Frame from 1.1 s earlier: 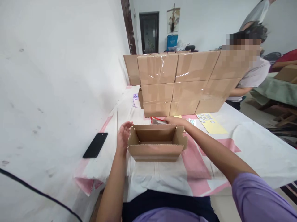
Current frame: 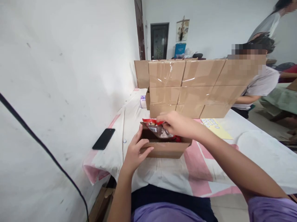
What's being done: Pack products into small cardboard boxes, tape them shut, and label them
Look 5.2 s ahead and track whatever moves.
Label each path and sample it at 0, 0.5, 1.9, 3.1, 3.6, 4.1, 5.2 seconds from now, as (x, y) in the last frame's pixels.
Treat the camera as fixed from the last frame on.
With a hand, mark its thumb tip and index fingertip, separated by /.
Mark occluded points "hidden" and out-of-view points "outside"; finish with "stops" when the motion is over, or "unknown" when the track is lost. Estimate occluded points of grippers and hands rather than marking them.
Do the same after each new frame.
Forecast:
small cardboard box: (166, 145) (169, 145) (167, 140) stops
red snack packet: (159, 129) (168, 141) hidden hidden hidden hidden hidden
left hand: (150, 146)/(149, 144) (154, 147)/(152, 145) (151, 137)/(150, 126) (169, 146)/(168, 134) stops
right hand: (166, 123)/(162, 127) (148, 135)/(144, 135) (184, 139)/(193, 122) (194, 122)/(194, 125) stops

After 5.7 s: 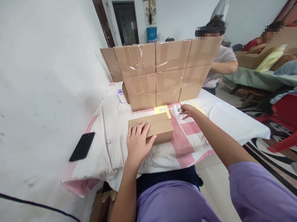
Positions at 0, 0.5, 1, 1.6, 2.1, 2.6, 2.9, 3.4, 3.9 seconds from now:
right hand: (179, 109)/(182, 108) (179, 107)/(180, 108) (181, 113)/(182, 113) (182, 113)/(186, 116) (183, 115)/(184, 117) unknown

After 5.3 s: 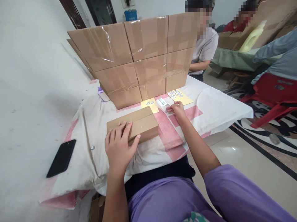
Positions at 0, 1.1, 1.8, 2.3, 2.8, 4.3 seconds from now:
small cardboard box: (134, 126) (133, 127) (132, 128) (130, 129) (130, 130) (136, 134)
clear tape strip: hidden hidden (145, 110) (137, 117) (137, 116) hidden
left hand: (137, 135)/(131, 123) (136, 134)/(130, 123) (144, 127)/(136, 124) (143, 132)/(136, 125) (141, 129)/(137, 125) (135, 121)/(139, 116)
right hand: (170, 107)/(175, 103) (168, 109)/(173, 106) (149, 110)/(153, 101) (140, 116)/(141, 106) (141, 116)/(141, 107) (145, 121)/(142, 119)

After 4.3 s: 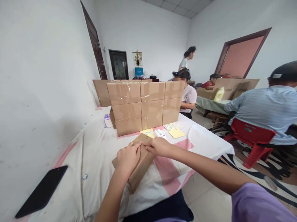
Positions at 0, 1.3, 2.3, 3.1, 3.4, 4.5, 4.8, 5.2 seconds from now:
small cardboard box: (137, 160) (127, 162) (128, 160) (127, 162) (128, 160) (125, 159) stops
blue-bordered label sticker: (147, 133) (147, 133) (147, 133) (152, 140) (154, 139) (159, 147) stops
clear tape strip: hidden hidden hidden (153, 139) (155, 138) (160, 146) stops
left hand: (138, 147)/(140, 143) (129, 153)/(134, 149) (129, 151)/(134, 148) (130, 153)/(133, 149) (132, 151)/(133, 148) (156, 148)/(158, 151) stops
right hand: (147, 148)/(143, 146) (153, 130)/(151, 131) (144, 132)/(145, 131) (152, 139)/(151, 136) (155, 139)/(153, 136) (158, 148)/(157, 140) stops

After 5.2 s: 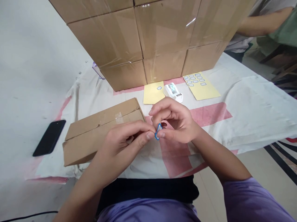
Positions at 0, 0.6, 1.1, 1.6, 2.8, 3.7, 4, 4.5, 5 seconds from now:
blue-bordered label sticker: (158, 131) (149, 122) hidden hidden (148, 125) (137, 78) (151, 89) stops
clear tape strip: (161, 128) (151, 117) (150, 116) (148, 117) (150, 124) (162, 89) (157, 93) (153, 98) (154, 96)
left hand: (153, 134)/(156, 139) (144, 124)/(146, 126) (143, 124)/(146, 126) (142, 124)/(144, 128) (145, 127)/(143, 132) (135, 81)/(132, 84) (156, 84)/(152, 89) (151, 94)/(153, 88) (151, 91)/(147, 85)
right hand: (155, 137)/(151, 116) (150, 125)/(157, 124) (152, 122)/(156, 126) (151, 124)/(155, 127) (152, 126)/(152, 131) (165, 92)/(163, 94) (161, 96)/(157, 95) (158, 99)/(153, 99) (159, 99)/(154, 98)

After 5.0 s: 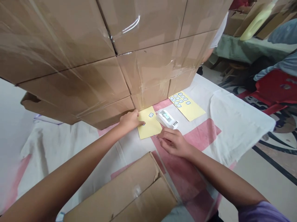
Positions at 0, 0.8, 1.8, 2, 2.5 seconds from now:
small cardboard box: (126, 192) (117, 219) (119, 202) (119, 199) (116, 190)
blue-bordered label sticker: (146, 124) (159, 137) hidden hidden hidden
clear tape strip: (155, 136) (161, 164) (157, 180) stops
left hand: (145, 122)/(138, 117) outside/(119, 217) unknown
right hand: (161, 139)/(157, 141) (167, 165)/(162, 167) (162, 172)/(155, 168) (156, 169)/(152, 163) (157, 169)/(153, 167)

